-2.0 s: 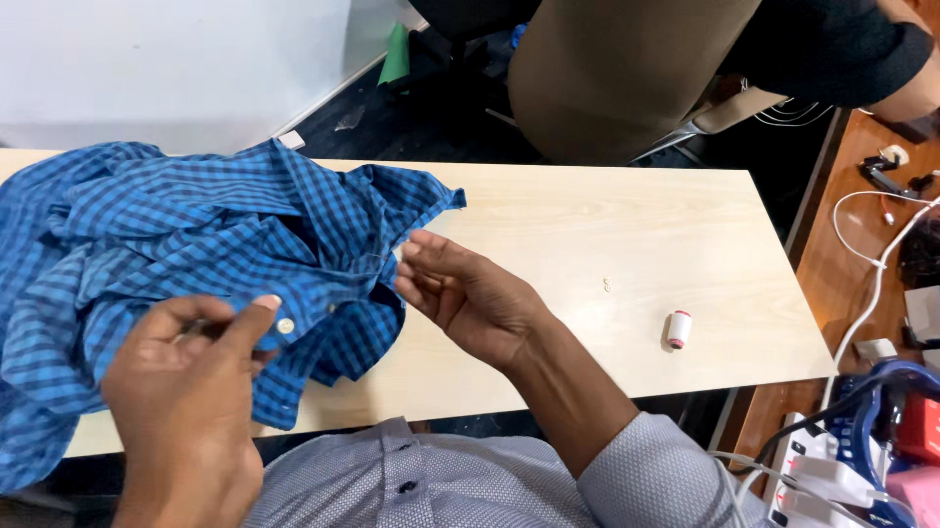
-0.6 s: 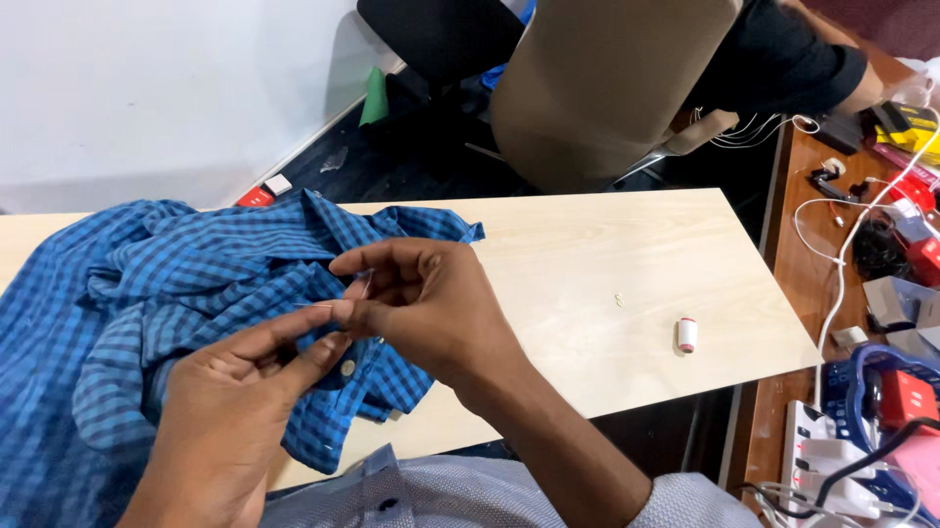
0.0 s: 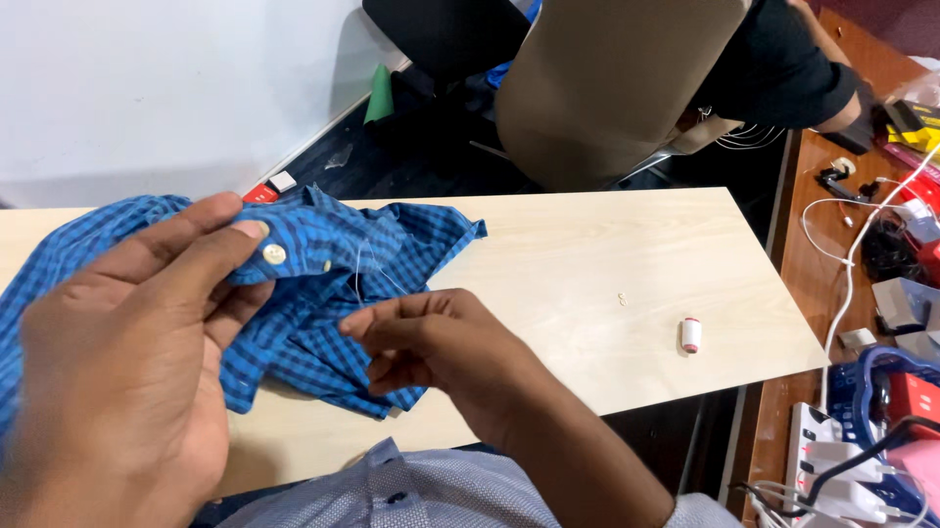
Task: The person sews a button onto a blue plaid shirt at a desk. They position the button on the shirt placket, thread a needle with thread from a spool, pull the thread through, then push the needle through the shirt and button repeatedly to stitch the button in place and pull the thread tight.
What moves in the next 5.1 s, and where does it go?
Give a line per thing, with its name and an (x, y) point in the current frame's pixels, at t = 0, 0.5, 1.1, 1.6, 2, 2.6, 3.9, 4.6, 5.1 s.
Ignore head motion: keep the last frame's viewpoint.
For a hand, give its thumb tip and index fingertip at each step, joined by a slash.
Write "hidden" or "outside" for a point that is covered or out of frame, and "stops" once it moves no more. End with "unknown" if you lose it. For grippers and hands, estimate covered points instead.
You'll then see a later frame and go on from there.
blue plaid shirt: (301, 301) (303, 320) (235, 252) (214, 253) (211, 254) (205, 269) (226, 266) (222, 271) (257, 275)
needle with white thread: (360, 301) (335, 302) hidden hidden hidden hidden hidden hidden (519, 225)
small cream button: (263, 227) (308, 249) (311, 274) (322, 276) (331, 277) (339, 285) hidden hidden hidden
left hand: (244, 236)/(242, 219) (287, 254)/(277, 245) (283, 279)/(277, 275) (314, 283)/(308, 265) (319, 296)/(307, 269) (336, 297)/(332, 279) (305, 306)/(300, 282) (329, 318)/(320, 301) (299, 308)/(291, 297)
right hand: (360, 315)/(349, 335) (348, 304)/(327, 318) (343, 313)/(332, 319) (346, 305)/(332, 305) (353, 303)/(341, 302) (359, 303)/(357, 295) (319, 323)/(328, 283) (326, 305)/(328, 295) (546, 137)/(521, 152)

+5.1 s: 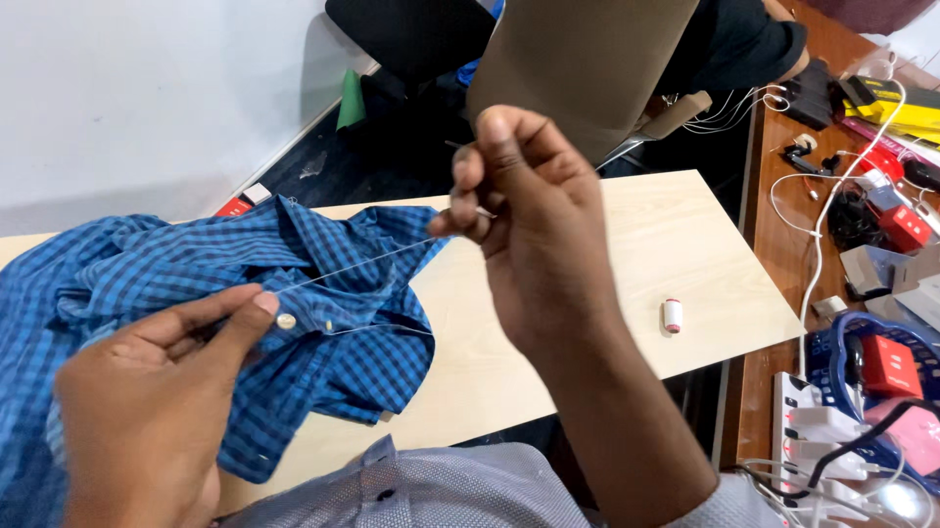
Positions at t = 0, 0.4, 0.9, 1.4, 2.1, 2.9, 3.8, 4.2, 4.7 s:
blue plaid shirt: (220, 279) (213, 294) (196, 322) (195, 325) (221, 328) (231, 337) (199, 269) (221, 404) (140, 299)
needle with white thread: (482, 210) (619, 173) (757, 94) (757, 100) (259, 230) (230, 235) (215, 303) (208, 332) (233, 335)
small cream button: hidden hidden hidden hidden (158, 221) (207, 227) hidden hidden hidden
left hand: (267, 310)/(259, 299) (202, 334)/(195, 327) (59, 363)/(58, 356) (63, 342)/(61, 336) (139, 230)/(135, 218) (186, 228)/(184, 210) (222, 313)/(142, 217) (218, 332)/(164, 281) (208, 345)/(190, 339)
right hand: (503, 120)/(479, 136) (697, 51)/(683, 77) (795, 58)/(780, 83) (774, 100)/(768, 115) (279, 236)/(273, 222) (248, 244)/(248, 232) (237, 307)/(268, 293) (205, 309)/(239, 310) (196, 330)/(223, 326)

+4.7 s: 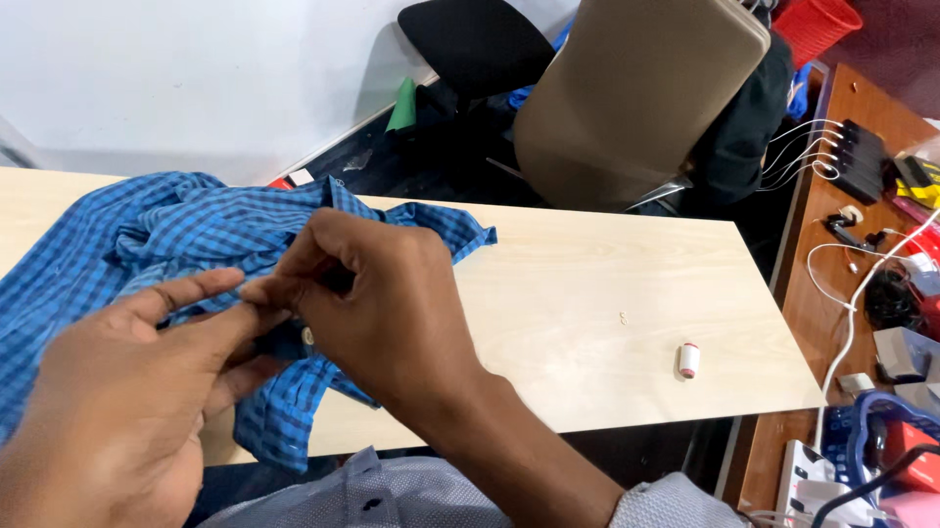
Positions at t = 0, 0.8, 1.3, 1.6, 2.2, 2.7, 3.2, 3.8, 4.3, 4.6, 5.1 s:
blue plaid shirt: (206, 249) (228, 250) (231, 240) (280, 314) (307, 313) (261, 223) (275, 275) (211, 284) (221, 278) (296, 284) (305, 288)
needle with white thread: (285, 295) (295, 306) (308, 295) (317, 287) (357, 247) (431, 203) (500, 162) (626, 206) (545, 181) (336, 219) (328, 199)
left hand: (259, 301)/(240, 294) (225, 298)/(212, 293) (222, 278)/(235, 293) (269, 272)/(249, 253) (314, 261)/(298, 230) (284, 239)/(287, 245) (249, 253)/(224, 262) (93, 254)/(81, 262) (130, 226)/(131, 230) (227, 180)/(200, 169) (278, 181)/(254, 171)
right hand: (261, 281)/(285, 281) (288, 342)/(267, 270) (299, 294)/(281, 270) (318, 252)/(312, 266) (331, 221)/(320, 240) (322, 242)/(324, 216) (493, 164)/(480, 183) (628, 207)/(626, 221) (549, 195)/(545, 196) (360, 208)/(343, 219) (354, 212)/(329, 220)

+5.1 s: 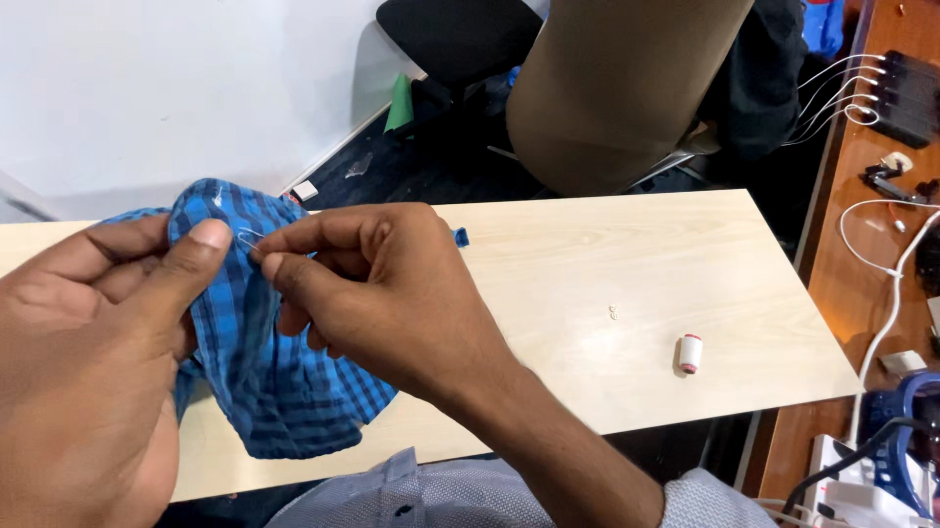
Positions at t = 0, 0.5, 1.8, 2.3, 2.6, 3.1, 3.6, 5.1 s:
blue plaid shirt: (257, 337) (262, 371) (296, 354) (303, 361) (297, 360) (153, 283) (81, 293) (245, 316)
needle with white thread: (254, 251) (255, 270) hidden hidden hidden hidden hidden (569, 138)
small cream button: hidden hidden (256, 233) (262, 246) (268, 258) hidden hidden (158, 272)
left hand: (211, 235)/(191, 226) (224, 255)/(209, 244) (255, 255)/(214, 213) (268, 272)/(246, 250) (255, 274)/(259, 261) (221, 298)/(250, 298) (195, 298)/(198, 311) (170, 270)/(192, 276)
right hand: (280, 263)/(264, 270) (267, 270)/(262, 288) (293, 266)/(271, 269) (292, 274)/(269, 263) (297, 276)/(305, 247) (268, 268)/(284, 254) (232, 318)/(201, 287) (557, 146)/(555, 155)

